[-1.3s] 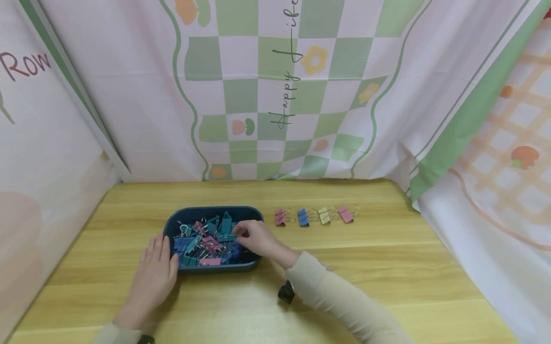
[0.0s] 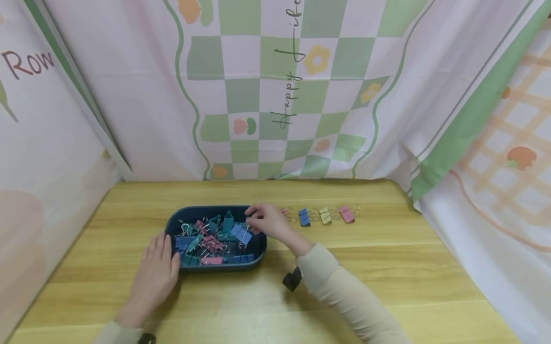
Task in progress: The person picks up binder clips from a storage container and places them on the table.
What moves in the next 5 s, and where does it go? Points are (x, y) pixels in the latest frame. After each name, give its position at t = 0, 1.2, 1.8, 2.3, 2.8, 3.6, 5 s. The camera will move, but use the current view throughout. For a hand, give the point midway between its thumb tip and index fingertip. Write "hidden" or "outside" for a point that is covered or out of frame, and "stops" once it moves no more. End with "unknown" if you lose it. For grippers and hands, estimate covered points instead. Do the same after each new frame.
blue binder clip: (242, 234) (309, 195) (342, 186) (361, 192) (367, 206) (366, 212) (366, 213)
right hand: (258, 218) (330, 183) (364, 174) (386, 183) (392, 197) (391, 201) (285, 199)

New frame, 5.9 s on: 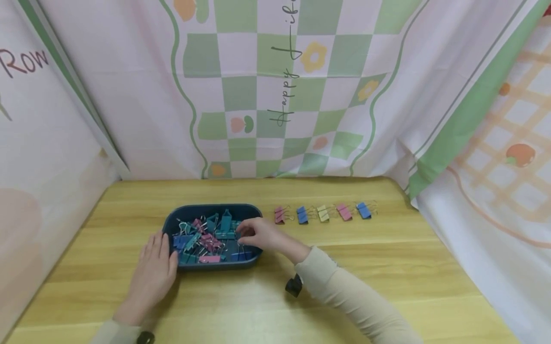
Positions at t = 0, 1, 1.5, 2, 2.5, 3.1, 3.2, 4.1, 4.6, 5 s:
blue binder clip: (242, 256) (239, 256) (242, 239) (263, 219) (282, 228) (283, 234) stops
right hand: (249, 237) (251, 246) (262, 224) (284, 207) (302, 215) (303, 224) (303, 225) (293, 210) (265, 215) (241, 228)

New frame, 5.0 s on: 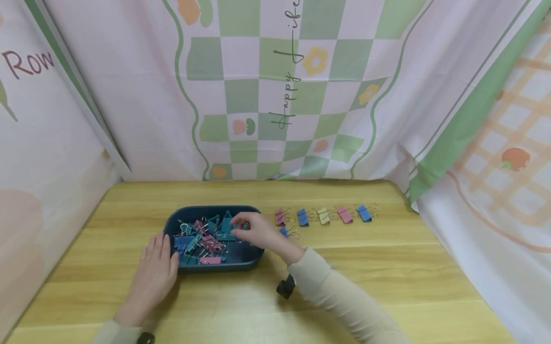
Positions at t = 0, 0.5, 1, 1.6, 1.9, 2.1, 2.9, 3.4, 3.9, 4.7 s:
pink binder clip: (210, 260) (210, 260) (211, 259) (215, 254) (226, 247) (234, 242) (284, 224) (306, 228) (308, 233) (307, 235)
right hand: (242, 229) (222, 243) (219, 245) (228, 238) (240, 229) (250, 225) (308, 211) (331, 217) (336, 225) (337, 231)

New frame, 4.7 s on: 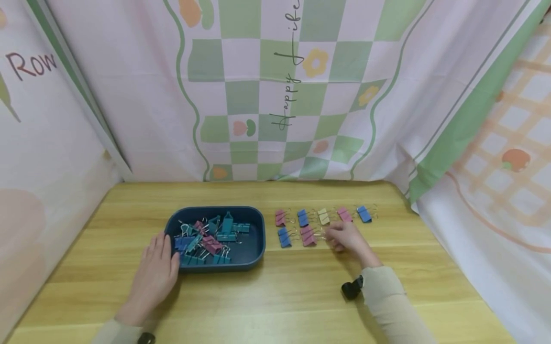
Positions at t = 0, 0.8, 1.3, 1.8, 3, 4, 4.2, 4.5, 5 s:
teal binder clip: (221, 260) (221, 260) (221, 260) (221, 260) (221, 260) (223, 252) (228, 247) (240, 235) (266, 224)
right hand: (337, 232) (320, 206) (291, 208) (263, 222) (232, 248) (236, 241) (243, 233) (256, 224) (284, 212)

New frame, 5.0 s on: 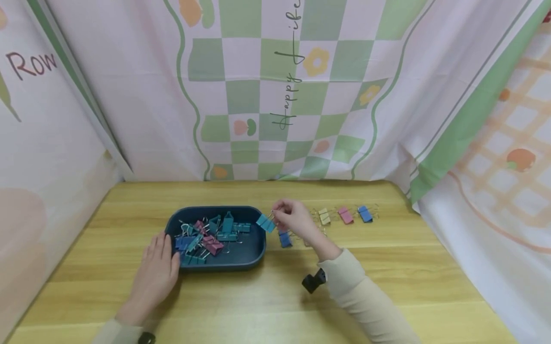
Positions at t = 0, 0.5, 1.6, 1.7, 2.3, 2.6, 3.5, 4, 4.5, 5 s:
teal binder clip: (266, 224) (295, 219) (335, 227) (334, 228) (333, 233) stops
right hand: (284, 212) (316, 208) (357, 220) (356, 221) (355, 226) (355, 227) (353, 213) (322, 199) (280, 206) (254, 225)

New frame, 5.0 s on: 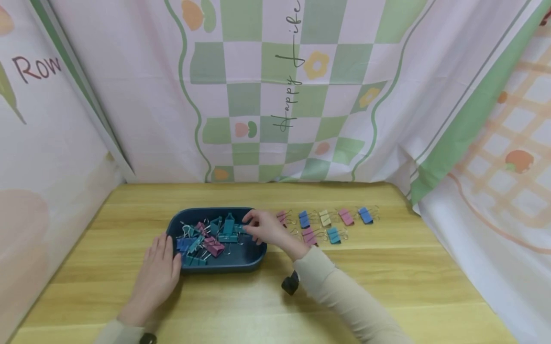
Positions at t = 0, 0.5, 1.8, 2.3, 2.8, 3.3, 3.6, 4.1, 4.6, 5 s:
large teal binder clip: (228, 226) (228, 226) (225, 228) (241, 218) (274, 210) (302, 207) (321, 209) (347, 217) (355, 230) (354, 232)
right hand: (255, 226) (247, 230) (248, 225) (267, 214) (300, 204) (329, 199) (348, 203) (374, 213) (381, 224) (380, 229)

